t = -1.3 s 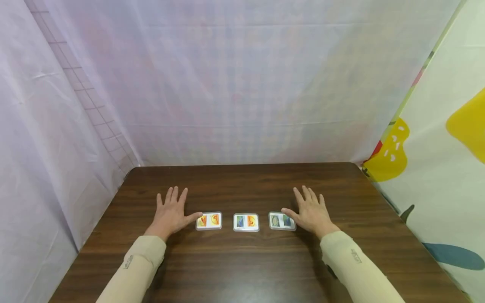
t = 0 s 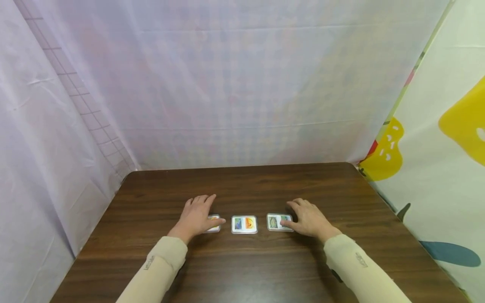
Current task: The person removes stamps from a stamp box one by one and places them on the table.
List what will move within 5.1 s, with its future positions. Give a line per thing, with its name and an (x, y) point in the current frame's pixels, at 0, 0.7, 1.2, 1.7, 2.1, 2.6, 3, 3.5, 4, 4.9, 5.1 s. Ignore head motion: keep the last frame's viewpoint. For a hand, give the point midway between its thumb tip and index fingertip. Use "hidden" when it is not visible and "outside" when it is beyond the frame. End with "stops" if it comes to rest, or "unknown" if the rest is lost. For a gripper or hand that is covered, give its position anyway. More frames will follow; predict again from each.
left hand: (227, 205) (252, 210) (265, 213) (275, 215) (278, 216) (278, 217) (278, 219) stops

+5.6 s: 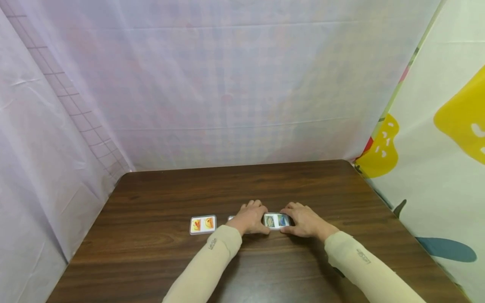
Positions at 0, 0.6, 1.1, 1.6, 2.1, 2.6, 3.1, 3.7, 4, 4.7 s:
clear plastic box lid: (277, 221) (277, 220) (277, 220) (279, 220) (281, 218) (290, 216) (303, 216) (312, 217) stops
right hand: (286, 218) (287, 219) (287, 219) (288, 219) (291, 217) (299, 215) (312, 214) (322, 215) (322, 214) (312, 208)

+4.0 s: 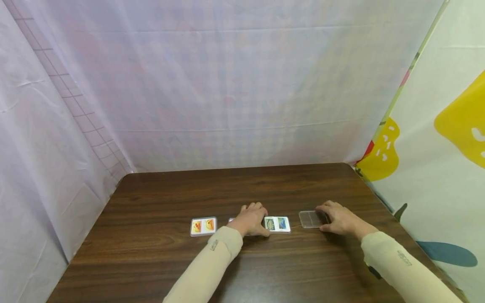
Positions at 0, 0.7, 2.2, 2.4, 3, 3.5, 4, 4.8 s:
right hand: (323, 217) (312, 210) (291, 214) stops

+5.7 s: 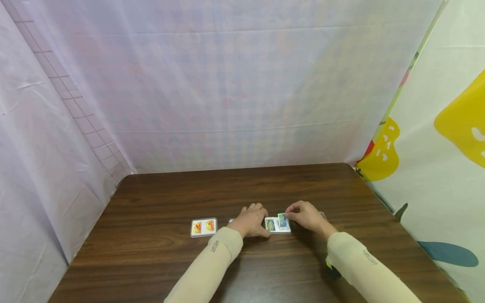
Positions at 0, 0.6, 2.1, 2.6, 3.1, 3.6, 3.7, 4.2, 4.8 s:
blue picture stamp: (283, 221) (284, 218) (288, 240) (287, 243) stops
right hand: (291, 213) (294, 212) (297, 232) (296, 235) (297, 234) (296, 237) (296, 237) (295, 233) (294, 228)

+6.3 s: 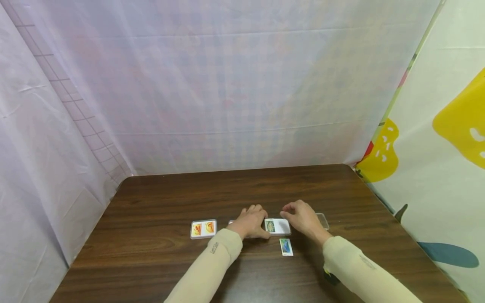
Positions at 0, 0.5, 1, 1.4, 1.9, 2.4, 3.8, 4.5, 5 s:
green picture stamp: (270, 226) (270, 226) (270, 226) (270, 226) (270, 227) (271, 226) (279, 222) (296, 231) (300, 244)
right hand: (288, 210) (284, 210) (281, 213) (279, 216) (279, 217) (279, 217) (288, 214) (305, 224) (309, 235)

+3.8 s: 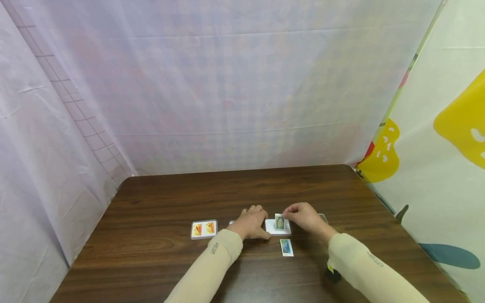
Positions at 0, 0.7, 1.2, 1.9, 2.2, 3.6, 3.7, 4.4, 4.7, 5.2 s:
green picture stamp: (280, 222) (297, 232) (301, 245) (301, 247) stops
right hand: (289, 214) (306, 225) (309, 235) (307, 238) (307, 237) (313, 220) (314, 219) (321, 217) stops

